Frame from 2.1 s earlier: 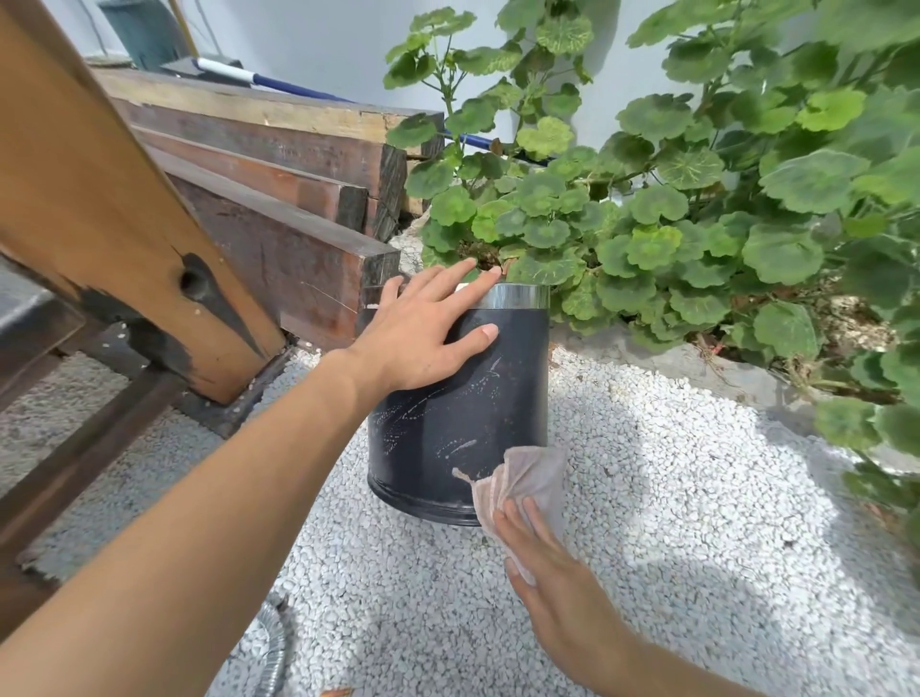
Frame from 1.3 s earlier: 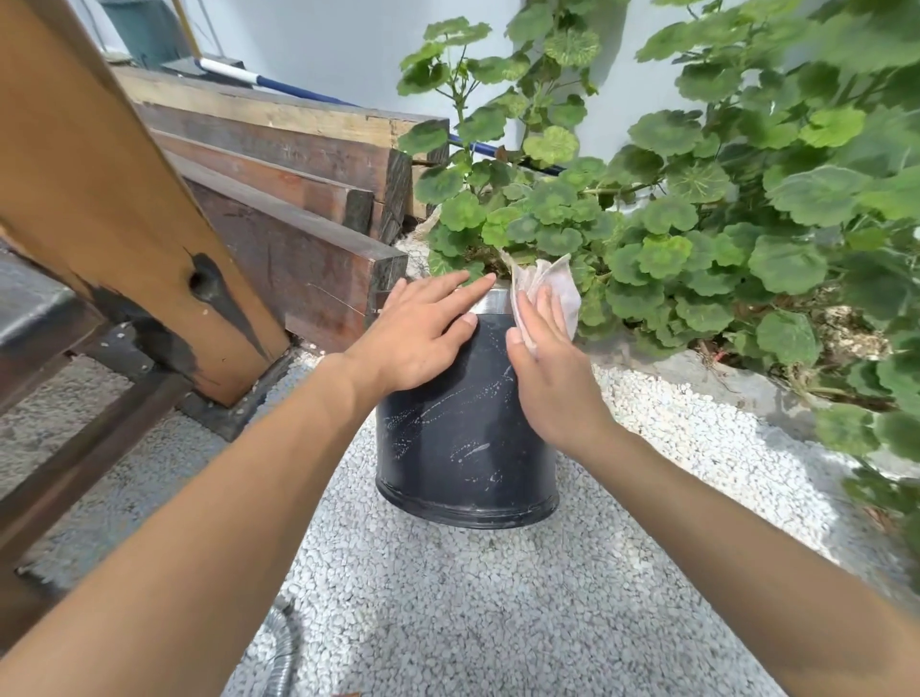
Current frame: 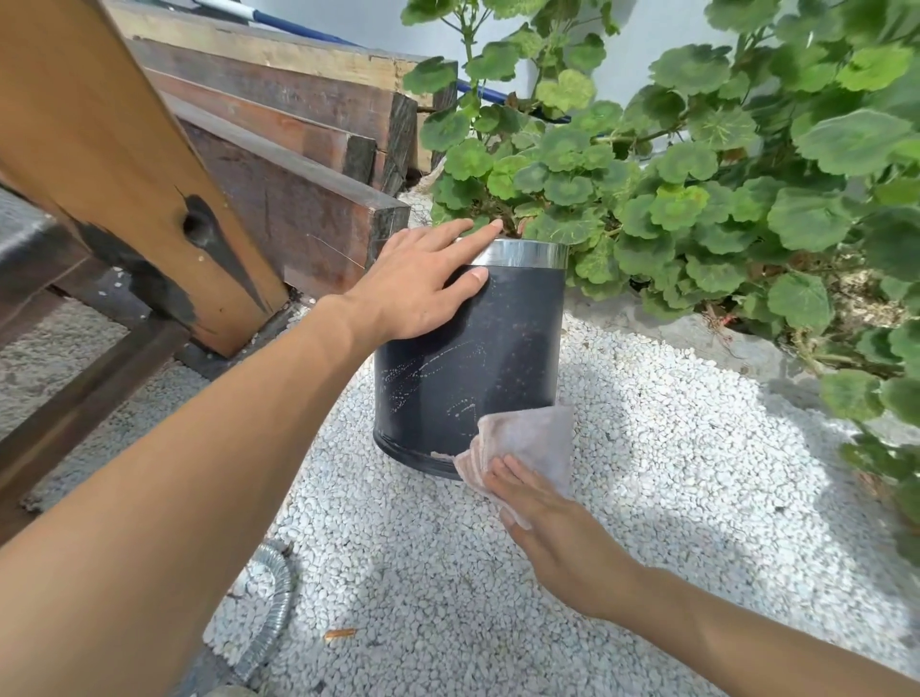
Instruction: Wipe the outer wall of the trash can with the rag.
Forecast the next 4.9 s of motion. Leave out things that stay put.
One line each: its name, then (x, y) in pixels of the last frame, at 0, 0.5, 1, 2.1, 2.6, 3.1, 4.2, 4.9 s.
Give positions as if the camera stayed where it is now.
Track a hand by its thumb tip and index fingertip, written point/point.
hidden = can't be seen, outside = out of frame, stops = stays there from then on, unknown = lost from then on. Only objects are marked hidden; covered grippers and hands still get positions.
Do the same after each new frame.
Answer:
black trash can with silver rim: (469, 359) (462, 358) (451, 369) (458, 364) (449, 372) (428, 380) (450, 369) (464, 424)
pale pink rag: (520, 450) (561, 313) (522, 270) (502, 486) (464, 215) (496, 284) (463, 491) (501, 553)
left hand: (480, 267)/(495, 222) (461, 262)/(481, 219) (455, 268)/(477, 233) (414, 276)/(428, 220) (408, 275)/(429, 218) (415, 268)/(432, 227) (401, 285)/(422, 236) (343, 420)/(396, 383)
right hand: (498, 514)/(480, 467) (593, 264)/(571, 253) (472, 322)/(475, 268) (504, 434)/(472, 429) (452, 211)/(464, 165) (439, 336)/(434, 277) (461, 493)/(444, 473) (554, 566)/(487, 462)

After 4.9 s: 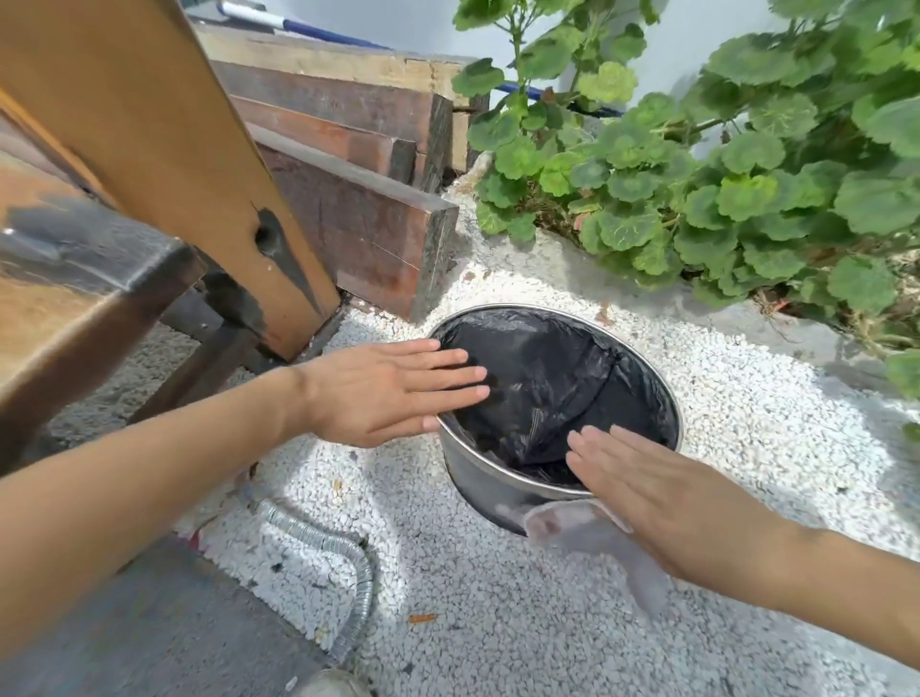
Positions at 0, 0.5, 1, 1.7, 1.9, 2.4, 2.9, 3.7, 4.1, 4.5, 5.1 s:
black trash can with silver rim: (549, 417) (547, 409) (582, 412) (523, 377) (522, 372) (506, 374) (493, 369) (485, 362) (479, 366) (479, 372) (467, 380)
pale pink rag: (592, 537) (633, 484) (697, 411) (684, 341) (628, 314) (545, 240) (542, 287) (565, 421) (588, 390) (496, 262) (493, 291)
left hand: (438, 418)/(483, 380) (465, 432)/(460, 418) (541, 458)/(521, 451) (478, 291)/(495, 275) (455, 272)/(494, 244) (459, 287)/(466, 239) (453, 282)/(456, 237) (440, 280)/(438, 241) (421, 290)/(423, 244) (402, 304)/(398, 255) (400, 308)/(399, 256)
right hand: (641, 548)/(574, 452) (712, 450)/(613, 401) (777, 381)/(684, 344) (694, 280)/(678, 314) (652, 252)/(630, 265) (514, 279)/(508, 231) (519, 335)/(510, 291) (563, 485)/(534, 444) (607, 341)/(569, 344) (485, 228)/(468, 213) (473, 350)/(449, 308)

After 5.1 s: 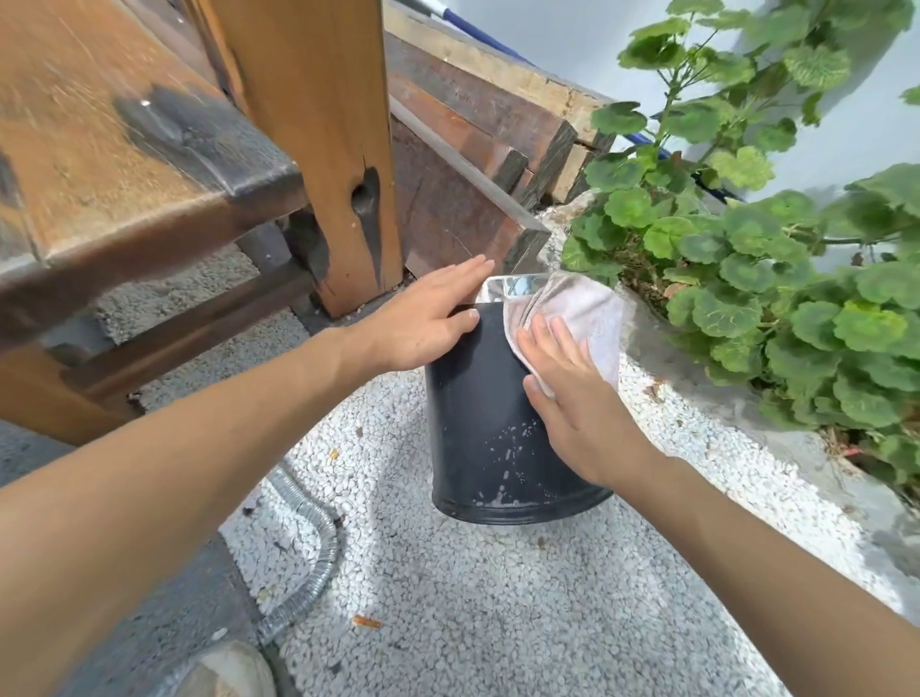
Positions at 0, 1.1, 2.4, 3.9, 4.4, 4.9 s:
black trash can with silver rim: (510, 402) (523, 407) (514, 383) (507, 408) (516, 401) (524, 423)
pale pink rag: (572, 325) (615, 481) (556, 438) (534, 345) (522, 479) (538, 524)
left hand: (473, 307)/(490, 256) (503, 329)/(498, 266) (494, 306)/(491, 269) (483, 286)/(493, 275) (486, 299)/(494, 278) (490, 339)/(505, 301)
right hand: (530, 376)/(520, 324) (652, 434)/(606, 422) (512, 509)/(494, 455) (462, 401)/(450, 347) (471, 564)/(449, 514) (559, 493)/(529, 458)

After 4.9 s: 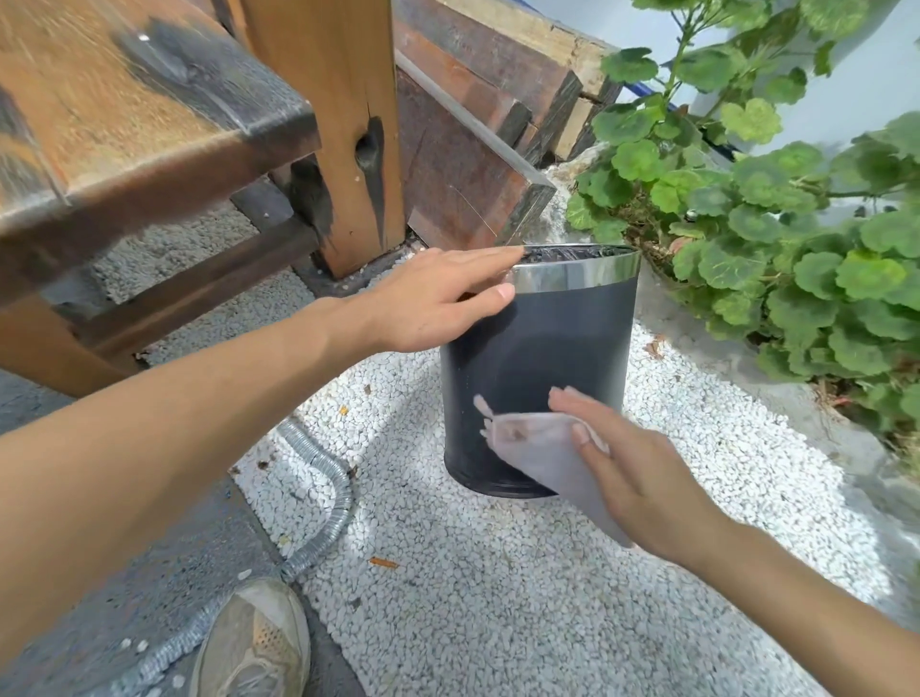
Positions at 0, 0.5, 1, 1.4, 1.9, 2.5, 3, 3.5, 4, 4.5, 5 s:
black trash can with silver rim: (538, 368) (587, 428) (595, 420) (671, 446) (625, 426) (613, 368) (536, 352) (532, 347) (539, 357) (566, 411) (533, 403)
pale pink rag: (553, 460) (545, 553) (579, 528) (708, 549) (737, 520) (751, 378) (678, 314) (625, 339) (598, 489) (736, 436) (750, 362)
left hand: (506, 286)/(519, 250) (460, 449)/(512, 401) (482, 438)/(524, 419) (664, 561)/(626, 533) (569, 461)/(546, 434) (589, 275)/(578, 291) (551, 229)/(579, 215) (563, 229)/(592, 212) (575, 240)/(603, 226) (591, 417)/(633, 390) (641, 423)/(621, 296)
right hand: (574, 430)/(543, 401) (584, 528)/(570, 457) (652, 504)/(591, 453) (789, 525)/(727, 470) (747, 506)/(698, 431) (795, 319)/(766, 360) (733, 254)/(699, 257) (593, 386)/(605, 334) (593, 526)/(575, 477) (783, 400)/(737, 382) (789, 311)/(728, 301)

